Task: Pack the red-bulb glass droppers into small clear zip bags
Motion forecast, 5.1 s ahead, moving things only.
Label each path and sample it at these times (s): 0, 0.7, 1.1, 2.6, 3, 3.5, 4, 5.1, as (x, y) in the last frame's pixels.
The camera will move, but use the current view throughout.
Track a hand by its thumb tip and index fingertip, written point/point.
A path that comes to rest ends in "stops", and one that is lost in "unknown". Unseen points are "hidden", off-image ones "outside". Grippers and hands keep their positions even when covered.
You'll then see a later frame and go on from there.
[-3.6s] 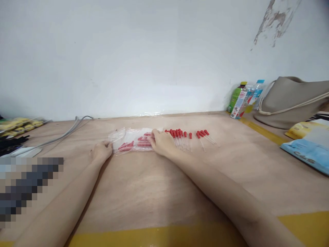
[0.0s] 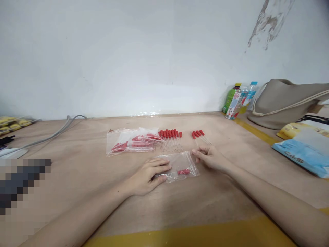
red-bulb glass dropper: (195, 139) (197, 147) (206, 143) (178, 171) (176, 171) (176, 171) (176, 171) hidden
red-bulb glass dropper: (199, 139) (199, 139) (199, 139) (199, 139) (199, 139) (199, 144) (203, 145) (179, 165)
right hand: (193, 150)/(194, 156) (197, 150)/(198, 142) (202, 143)/(211, 129) (188, 167)/(187, 168) (206, 142)/(207, 142) (198, 147)/(203, 144) (200, 144)/(206, 128) (189, 166)/(186, 165)

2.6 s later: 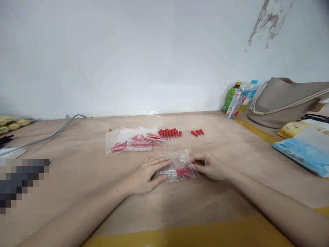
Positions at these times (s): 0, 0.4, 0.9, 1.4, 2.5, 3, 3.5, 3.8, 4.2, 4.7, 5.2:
red-bulb glass dropper: (198, 137) (198, 137) (198, 144) (203, 145) (179, 165) (176, 167) (176, 167) (176, 167) (176, 167) (176, 167) hidden
red-bulb glass dropper: (202, 137) (202, 137) (202, 137) (202, 137) (202, 137) (202, 137) (194, 141) (189, 144) stops
red-bulb glass dropper: (205, 136) (205, 136) (205, 136) (205, 136) (205, 136) (205, 136) (197, 141) (202, 142) (205, 144) (195, 149) (185, 160)
right hand: (188, 166)/(187, 167) (206, 141)/(207, 141) (198, 146)/(203, 143) (200, 144)/(205, 127) (189, 165)/(186, 164) (204, 141)/(207, 137) (199, 148)/(200, 147) (200, 148)/(201, 136) (199, 146)/(208, 131) (197, 148)/(198, 145) (190, 161)/(193, 157)

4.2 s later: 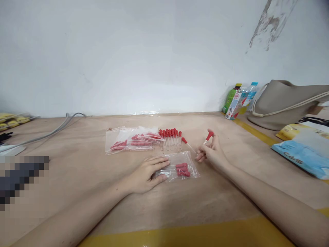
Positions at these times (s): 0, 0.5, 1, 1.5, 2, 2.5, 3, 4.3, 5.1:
small clear zip bag: (177, 166) (177, 166) (177, 166) (177, 165) (177, 167) (177, 167) (177, 167) (178, 168) (201, 136)
red-bulb glass dropper: (189, 145) (189, 145) (189, 145) (189, 145) (197, 151) (203, 148) (188, 156) hidden hidden
red-bulb glass dropper: (205, 144) (194, 149) (184, 160) (175, 164) (175, 164) (175, 164) (175, 164) hidden hidden
right hand: (198, 147)/(207, 132) (197, 148)/(197, 146) (189, 161)/(192, 157) (192, 151)/(192, 149) (197, 158)/(198, 148) (200, 146)/(205, 132) (195, 152)/(195, 150) (185, 152)/(187, 159) (204, 137)/(208, 136)

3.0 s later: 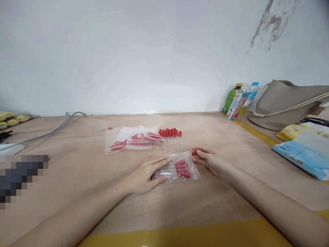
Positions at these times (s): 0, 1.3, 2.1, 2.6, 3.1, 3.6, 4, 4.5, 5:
small clear zip bag: (177, 167) (178, 168) (201, 136) (197, 137) stops
small clear zip bag: hidden (113, 139) (113, 137) (108, 131) (174, 170) (172, 171) (173, 171) (173, 169) (175, 166)
red-bulb glass dropper: hidden hidden hidden (181, 139) (181, 139) (181, 139) (181, 138) (197, 150) (185, 158)
left hand: (166, 178)/(172, 160) (166, 179)/(173, 161) (112, 135)/(109, 131) (104, 133)/(102, 135) (162, 185)/(166, 179) (163, 188)/(171, 166) (164, 184)/(171, 168) (164, 182)/(169, 165) (164, 181)/(170, 160)
right hand: (195, 152)/(195, 150) (185, 152)/(187, 159) (204, 137)/(208, 136) (201, 140)/(202, 138) (189, 146)/(187, 140) (188, 135)/(189, 136) (178, 137)/(180, 132) (198, 144)/(203, 138) (195, 153)/(195, 151)

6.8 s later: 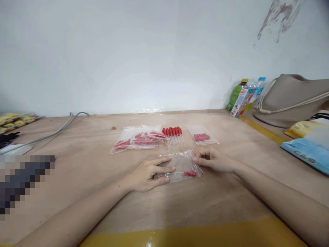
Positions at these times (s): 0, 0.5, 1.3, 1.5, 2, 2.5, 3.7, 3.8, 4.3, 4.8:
red-bulb glass dropper: (181, 135) (183, 134) (204, 145) (199, 148) (189, 164) (180, 169) (180, 169) (180, 169) (180, 169) hidden
red-bulb glass dropper: hidden hidden (187, 137) (187, 137) (187, 137) (187, 137) (213, 138) (209, 143) (190, 156) (180, 161)
left hand: (168, 181)/(176, 169) (169, 180)/(176, 171) (169, 181)/(177, 170) (169, 181)/(176, 162) (169, 180)/(175, 160) (169, 180)/(176, 164) (169, 180)/(176, 167) (169, 180)/(177, 167) (169, 180)/(176, 161) (169, 180)/(176, 161)
right hand: (194, 161)/(199, 167) (178, 134)/(180, 134) (199, 142)/(208, 131) (199, 144)/(206, 140) (198, 163)/(199, 162) (196, 163)/(192, 163) (212, 135)/(216, 126) (209, 138)/(214, 130) (197, 153)/(200, 153) (189, 160)/(192, 160)

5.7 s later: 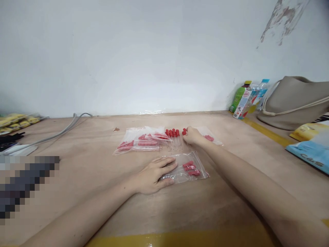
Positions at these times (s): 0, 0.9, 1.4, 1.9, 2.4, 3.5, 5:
red-bulb glass dropper: (185, 137) (203, 147) (197, 153) (183, 162) hidden hidden hidden
red-bulb glass dropper: hidden (185, 140) (185, 140) (185, 140) (185, 140) (199, 150) (180, 161)
right hand: (183, 136)/(184, 133) (203, 143)/(211, 139) (203, 146)/(207, 144) (191, 159)/(191, 161) (196, 141)/(196, 139) (206, 143)/(210, 142) (189, 161)/(187, 160)

